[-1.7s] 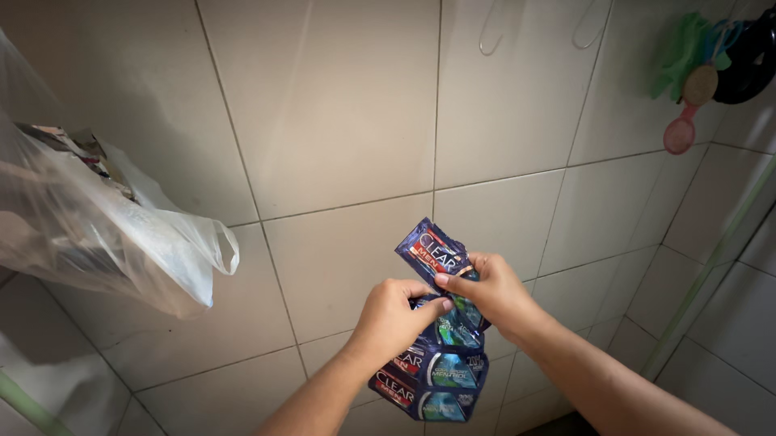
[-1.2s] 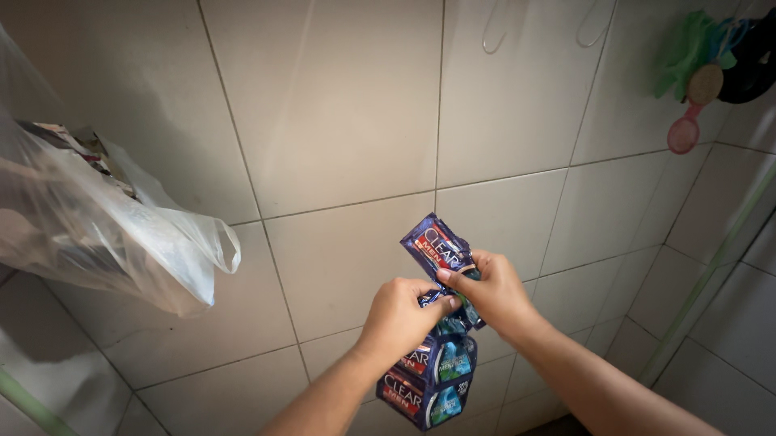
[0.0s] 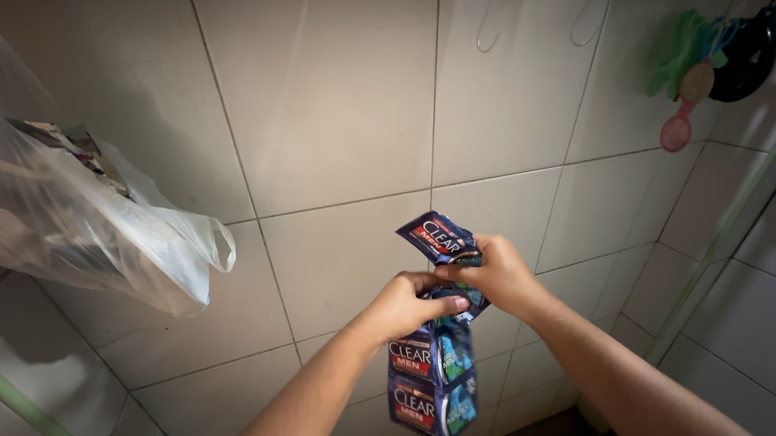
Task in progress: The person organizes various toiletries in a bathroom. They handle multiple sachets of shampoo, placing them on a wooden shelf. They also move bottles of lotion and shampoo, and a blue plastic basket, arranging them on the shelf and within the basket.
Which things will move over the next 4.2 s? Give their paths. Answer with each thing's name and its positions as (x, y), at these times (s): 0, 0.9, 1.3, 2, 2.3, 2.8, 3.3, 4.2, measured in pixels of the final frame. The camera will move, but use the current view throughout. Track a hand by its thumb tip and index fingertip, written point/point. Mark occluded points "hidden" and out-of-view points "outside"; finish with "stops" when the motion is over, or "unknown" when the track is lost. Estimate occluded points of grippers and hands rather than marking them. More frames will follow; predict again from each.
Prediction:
blue Clear Men shampoo sachet: (446, 257) (519, 219) (502, 219) outside hidden hidden hidden hidden
blue Clear Men shampoo sachet: (436, 317) (426, 317) (399, 292) (343, 253) (308, 271) (337, 293) (383, 309) (390, 257)
blue Clear Men shampoo sachet: (433, 357) (421, 354) (437, 295) (378, 280) (351, 274) (390, 292) (433, 305) (425, 279)
blue Clear Men shampoo sachet: (433, 405) (420, 394) (457, 308) (451, 306) (448, 305) (443, 302) (480, 309) (467, 310)
left hand: (461, 305)/(454, 294) (456, 299)/(448, 299) (421, 251)/(422, 246) (331, 243)/(331, 234) (306, 239)/(305, 226) (360, 235)/(354, 227) (398, 249)/(403, 252) (417, 245)/(413, 252)
right hand: (441, 273)/(442, 264) (491, 229)/(502, 234) (493, 224)/(485, 225) outside outside (391, 253)/(396, 247) (405, 255)/(416, 252) (422, 262)/(429, 252)

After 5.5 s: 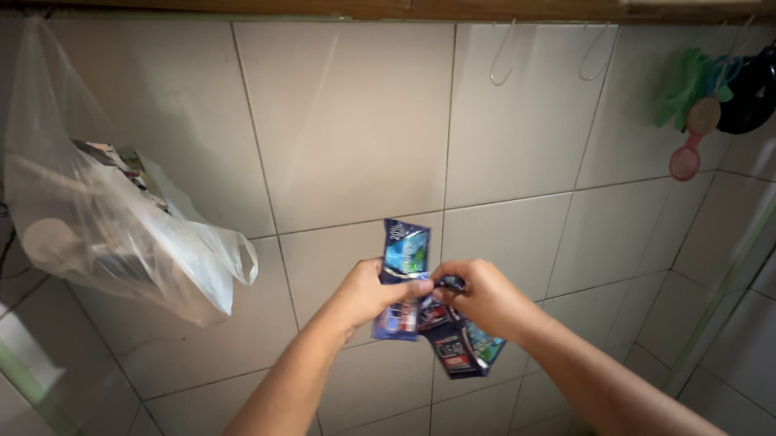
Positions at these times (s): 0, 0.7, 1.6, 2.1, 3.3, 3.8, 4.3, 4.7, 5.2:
blue Clear Men shampoo sachet: (403, 279) (411, 265) (407, 251) (406, 252) outside hidden hidden hidden hidden
blue Clear Men shampoo sachet: (439, 308) (435, 306) (438, 301) (436, 310) (474, 235) (538, 208) (506, 276) (517, 288) (512, 276)
blue Clear Men shampoo sachet: (467, 348) (458, 352) (458, 343) hidden hidden (464, 236) (444, 267) (454, 272) (453, 272)
left hand: (423, 281)/(416, 281) (410, 266)/(402, 270) (410, 254)/(402, 258) (398, 253)/(396, 254) outside (506, 164)/(487, 130) (483, 220)/(474, 215) (477, 201)/(478, 213) (478, 204)/(475, 216)
right hand: (431, 293)/(431, 289) (422, 308)/(430, 298) (424, 301)/(427, 296) (439, 315)/(438, 305) (509, 235)/(492, 229) (527, 231)/(530, 171) (494, 235)/(507, 232) (499, 222)/(495, 219) (496, 226)/(503, 223)

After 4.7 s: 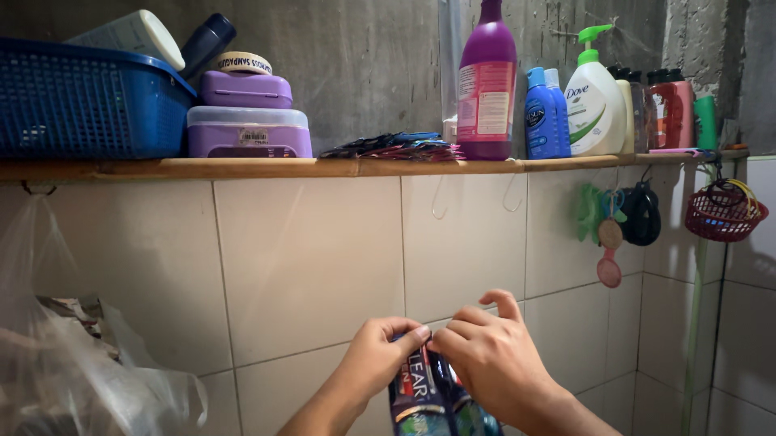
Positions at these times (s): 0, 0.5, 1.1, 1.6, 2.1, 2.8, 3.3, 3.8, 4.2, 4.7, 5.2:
blue Clear Men shampoo sachet: (467, 406) (462, 395) (447, 378) (442, 379) (442, 347) (437, 355) (488, 307) (362, 326) (331, 183) hidden hidden
blue Clear Men shampoo sachet: (417, 400) (416, 399) (395, 362) (387, 368) (389, 351) (386, 341) (311, 319) (340, 316) (321, 190) hidden hidden
light blue bottle with white cap: (127, 42) (127, 42) (127, 42) (127, 42) (127, 42) (127, 42) (127, 42) (127, 42) (127, 42) (127, 42) outside
dark navy shampoo bottle: (204, 46) (204, 46) (204, 46) (204, 46) (204, 46) (204, 46) (204, 46) (204, 46) (204, 46) (204, 46) (187, 46)
left hand: (425, 329)/(429, 340) (426, 333)/(426, 343) (416, 336)/(407, 322) (396, 324)/(403, 341) (408, 329)/(399, 339) (395, 313)/(402, 326) (309, 296)/(310, 298) (331, 300)/(349, 290) (268, 247)/(292, 236) (179, 262)/(210, 264) outside/(30, 195)
right hand: (442, 348)/(439, 346) (442, 351)/(446, 348) (436, 345)/(433, 338) (425, 347)/(422, 334) (411, 346)/(409, 334) (414, 325)/(424, 330) (470, 278)/(470, 290) (355, 311)/(365, 275) (344, 206)/(331, 169) (322, 102)/(331, 94) outside

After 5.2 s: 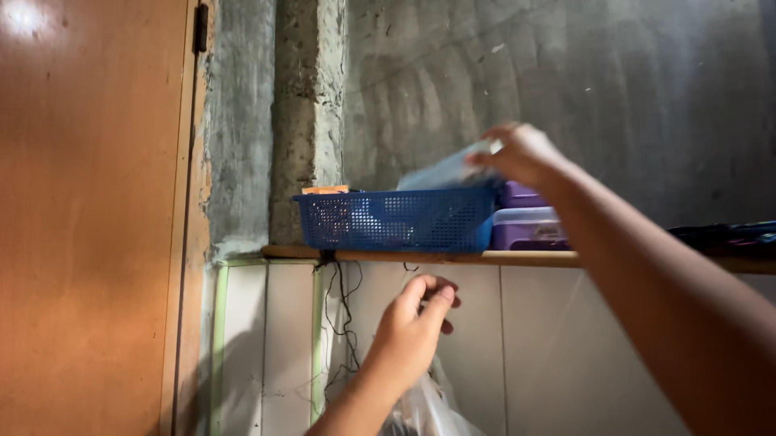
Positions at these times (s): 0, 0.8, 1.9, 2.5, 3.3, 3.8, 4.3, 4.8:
light blue bottle with white cap: (446, 171) (341, 216) (522, 177) (670, 101) outside outside outside outside
dark navy shampoo bottle: (497, 170) (489, 176) (715, 56) outside outside outside outside outside
left hand: (449, 289)/(456, 290) (329, 201)/(355, 213) (527, 173)/(506, 171) (683, 108)/(632, 105) outside outside outside/(770, 187) outside/(773, 175)
right hand: (470, 160)/(488, 136) (485, 157)/(491, 155) (727, 66)/outside outside outside outside outside outside

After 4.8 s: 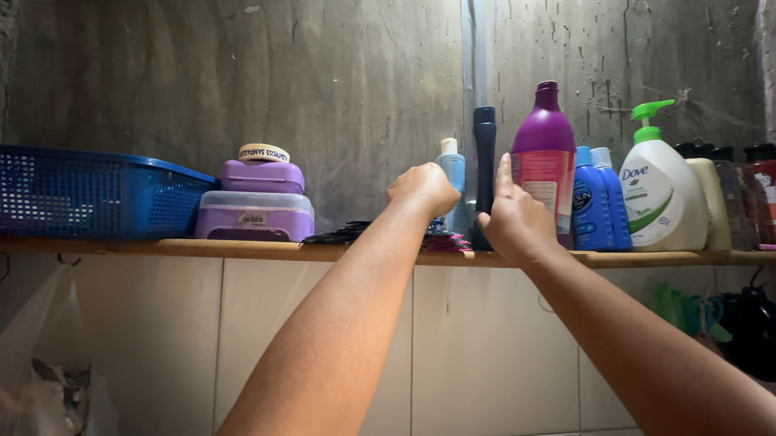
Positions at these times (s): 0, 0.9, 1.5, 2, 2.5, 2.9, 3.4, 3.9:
left hand: (445, 195)/(436, 190) (327, 96)/(325, 96) outside (10, 91)/(36, 105) (110, 182)/(127, 178) (133, 183)/(143, 180) (115, 163)/(117, 153) (113, 157)/(120, 150)
right hand: (477, 218)/(510, 152) (348, 127)/(354, 121) (216, 170)/(216, 169) (207, 206)/(214, 209) (188, 205)/(186, 197) (154, 177)/(161, 162) (162, 189)/(174, 175) (158, 201)/(183, 203)

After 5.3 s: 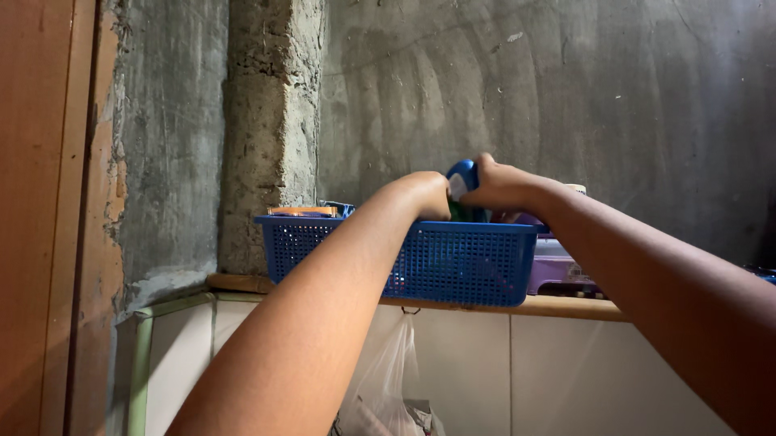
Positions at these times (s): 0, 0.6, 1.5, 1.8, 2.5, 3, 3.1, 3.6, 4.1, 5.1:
blue toiletry container with white label: (462, 182) (508, 203) (518, 218) hidden hidden hidden hidden hidden hidden hidden
green soap packet: hidden hidden (409, 182) (398, 168) (507, 124) (601, 148) (622, 146) (764, 154) (734, 229) (742, 269)
white and beige soap packet: hidden hidden hidden hidden hidden (352, 217) (385, 206) (682, 152) (710, 264) (724, 283)
left hand: (442, 219)/(447, 208) (439, 214)/(433, 200) (405, 166)/(399, 153) (393, 147)/(387, 125) (396, 180)/(405, 182) (375, 225)/(381, 217) (381, 206)/(393, 191) (639, 142)/(669, 107) (674, 259)/(673, 254) (306, 212)/(317, 209)
right hand: (462, 202)/(477, 175) (492, 187)/(521, 158) (498, 210)/(514, 203) (483, 226)/(498, 239) (492, 149)/(493, 129) (575, 164)/(574, 145) (594, 162)/(588, 144) (745, 161)/(744, 141) (709, 214)/(721, 191) (340, 201)/(338, 197)

